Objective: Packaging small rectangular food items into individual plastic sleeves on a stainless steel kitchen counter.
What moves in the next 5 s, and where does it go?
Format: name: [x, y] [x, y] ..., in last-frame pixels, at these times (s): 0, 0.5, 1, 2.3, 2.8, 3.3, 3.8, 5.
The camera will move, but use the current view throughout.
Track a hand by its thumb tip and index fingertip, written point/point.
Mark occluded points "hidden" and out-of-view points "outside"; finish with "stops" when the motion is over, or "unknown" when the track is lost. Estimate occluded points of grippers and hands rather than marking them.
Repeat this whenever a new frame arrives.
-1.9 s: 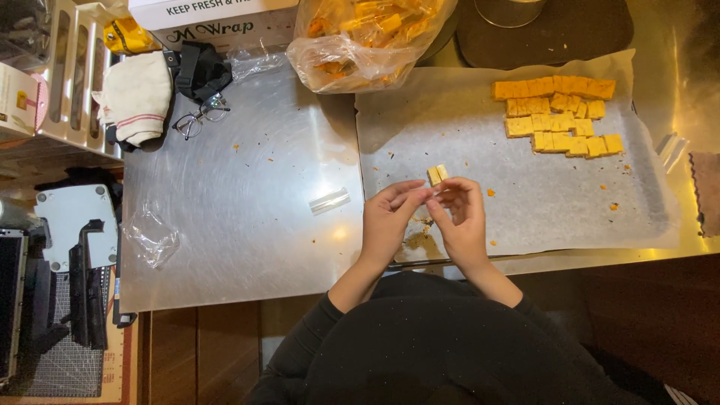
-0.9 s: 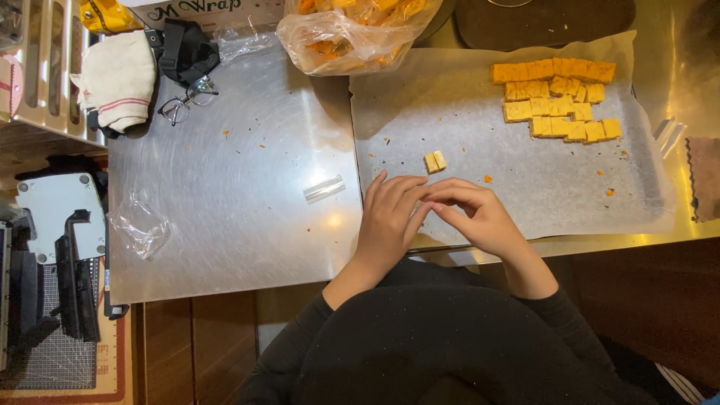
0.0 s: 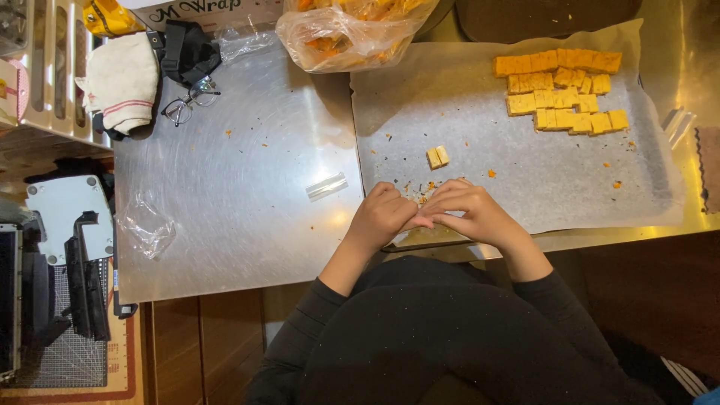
yellow rectangular food piece: [442, 155] [444, 157] [447, 157] [456, 186] [451, 195] [455, 201] [456, 209] [430, 181]
yellow rectangular food piece: [433, 158] [434, 159] [435, 142] [449, 138] stops
clear plastic sleeve: [420, 209] [410, 205] [411, 204] [425, 202] [425, 203] [431, 207] [438, 213] [429, 184]
left hand: [430, 220]/[407, 217] [408, 199]/[396, 202] [407, 198]/[397, 202] [430, 222]/[408, 213] [424, 211]/[411, 210] [423, 204]/[411, 209] [432, 214]/[412, 214] [430, 190]/[405, 187]
right hand: [426, 219]/[424, 224] [439, 170]/[432, 153] [435, 173]/[439, 138] [464, 197]/[470, 176] [465, 197]/[462, 187] [466, 209]/[466, 193] [466, 217]/[465, 199] [440, 196]/[439, 174]

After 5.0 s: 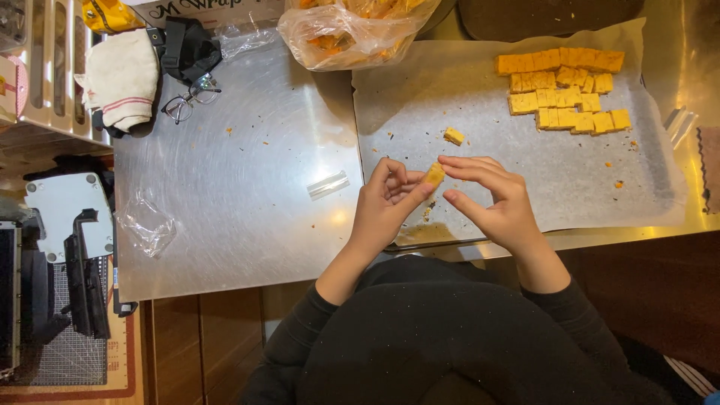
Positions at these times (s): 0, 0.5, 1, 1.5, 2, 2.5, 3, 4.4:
yellow rectangular food piece: [433, 178] [431, 194] [433, 151] hidden hidden hidden hidden hidden
clear plastic sleeve: [432, 181] [432, 193] [434, 151] hidden hidden hidden hidden hidden
clear plastic sleeve: hidden hidden hidden [341, 184] [409, 155] [435, 155] [429, 170] [423, 194]
left hand: [433, 188]/[407, 184] [450, 188]/[413, 198] [351, 180]/[351, 173] [337, 192]/[341, 183] [423, 175]/[434, 172] [434, 169]/[419, 151] [434, 182]/[410, 168] [431, 186]/[423, 185]
right hand: [443, 193]/[442, 172] [435, 207]/[439, 191] [443, 153]/[451, 151] outside [437, 173]/[432, 156] [442, 177]/[452, 145] [444, 166]/[440, 155] [428, 197]/[425, 195]

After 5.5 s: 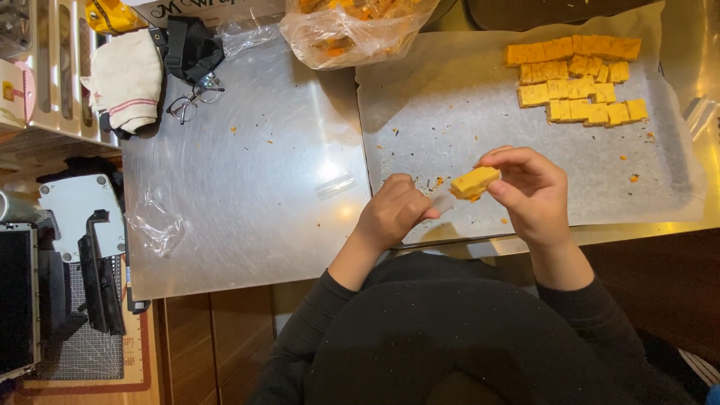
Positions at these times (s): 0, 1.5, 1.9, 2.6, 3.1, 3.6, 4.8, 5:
yellow rectangular food piece: [475, 181] [447, 196] [441, 214] [451, 200] [454, 186] [418, 128] hidden hidden
clear plastic sleeve: [442, 202] [446, 198] [442, 212] [456, 196] [455, 185] [418, 127] hidden hidden
clear plastic sleeve: [335, 187] [335, 187] [335, 187] [335, 187] [335, 187] [335, 187] [425, 163] [426, 178]
left hand: [442, 213]/[426, 207] [432, 192]/[434, 200] [442, 189]/[450, 206] [435, 187]/[442, 201] [446, 184]/[451, 190] [384, 156]/[383, 153] [431, 186]/[416, 154] [425, 173]/[406, 142]
right hand: [486, 182]/[485, 161] [464, 211]/[457, 185] [465, 216]/[450, 203] [472, 178]/[468, 166] [484, 188]/[466, 182] [432, 119]/[437, 117] [448, 184]/[446, 175] [446, 191]/[445, 183]

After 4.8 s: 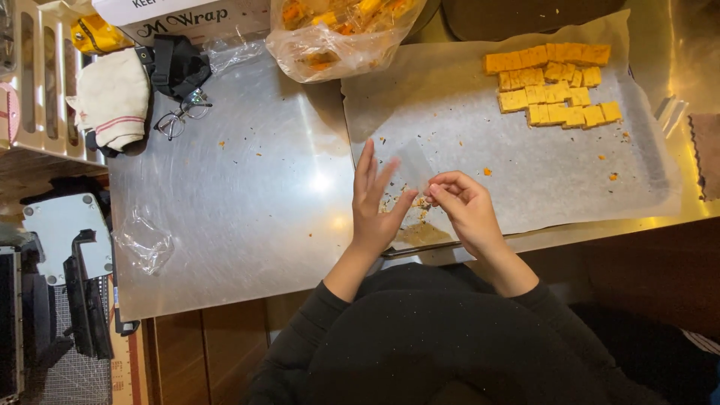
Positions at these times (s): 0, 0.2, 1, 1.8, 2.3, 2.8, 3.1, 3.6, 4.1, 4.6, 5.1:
yellow rectangular food piece: hidden hidden hidden hidden hidden [511, 137] [476, 138] [460, 157] [520, 161] [511, 169] [484, 174]
row of yellow food pieces: [570, 115] [570, 115] [570, 115] [570, 115] [563, 117] [470, 128] [436, 130] [420, 125] stops
clear plastic sleeve: [409, 169] [411, 183] [445, 212] [496, 198] [484, 191] [471, 189] [461, 190] [452, 187] [477, 187] [484, 183] [475, 184]
left hand: [416, 190]/[399, 159] [409, 177]/[389, 148] [445, 224]/[440, 208] [489, 194]/[484, 194] [476, 186]/[471, 187] [462, 190]/[458, 189] [452, 196]/[448, 194] [437, 193]/[434, 192] [459, 191]/[459, 190] [466, 192]/[466, 192] [458, 187]/[458, 188]
right hand: [432, 188]/[430, 179] [430, 194]/[429, 187] [451, 224]/[448, 219] [518, 196]/[513, 194] [589, 134]/[607, 95] [508, 154]/[516, 123] [471, 150]/[469, 129] [464, 169]/[465, 156] [527, 165]/[524, 142] [520, 177]/[520, 158] [501, 175]/[499, 166]

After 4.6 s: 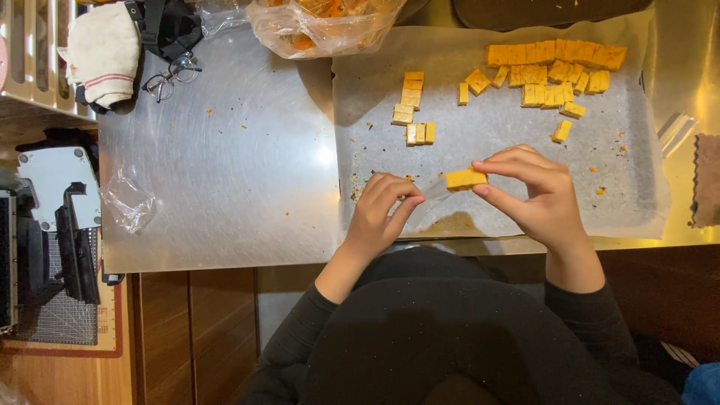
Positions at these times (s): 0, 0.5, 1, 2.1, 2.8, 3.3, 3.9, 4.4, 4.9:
yellow rectangular food piece: [466, 179] [441, 181] [433, 184] hidden hidden hidden hidden hidden hidden
plastic bag of wrapped food pieces: [323, 25] [323, 25] [323, 25] [323, 25] [323, 25] [323, 25] outside outside outside
stack of clear plastic sleeves: [676, 134] [676, 134] [676, 134] [676, 134] [676, 134] [684, 133] [660, 126] [346, 186] [300, 209]
left hand: [422, 196]/[420, 196] [415, 190]/[416, 190] [435, 195]/[417, 175] [372, 120]/[381, 108] [303, 175]/[297, 165] [367, 91]/[348, 66] outside outside outside
right hand: [475, 188]/[475, 169] [456, 184]/[455, 174] [448, 191]/[447, 174] [477, 180]/[476, 166] [573, 178]/[577, 169] [674, 133]/[697, 145] [652, 131]/[653, 147] [355, 194]/[349, 187] [345, 57]/[332, 43]

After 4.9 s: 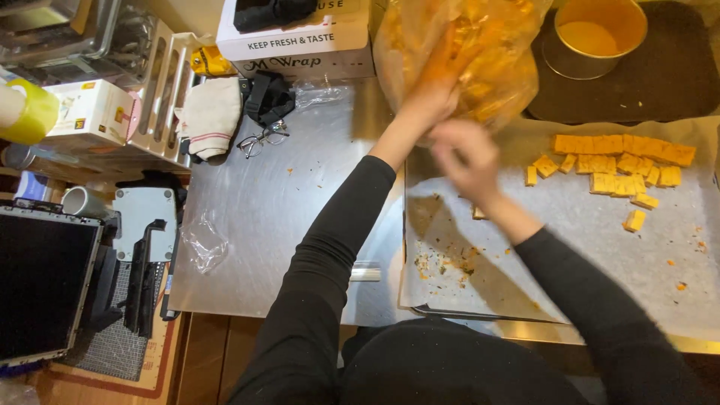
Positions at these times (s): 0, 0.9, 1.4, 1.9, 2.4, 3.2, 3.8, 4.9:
plastic bag of wrapped food pieces: [464, 62] [444, 42] [312, 233] [318, 190] [332, 192] [344, 186] stops
left hand: [463, 82]/[485, 42] [382, 18]/outside [180, 137]/[117, 99] [263, 222]/[214, 170] [263, 224]/[264, 223] [292, 201]/[284, 178] [363, 274]/[364, 261] [464, 265]/[464, 240]

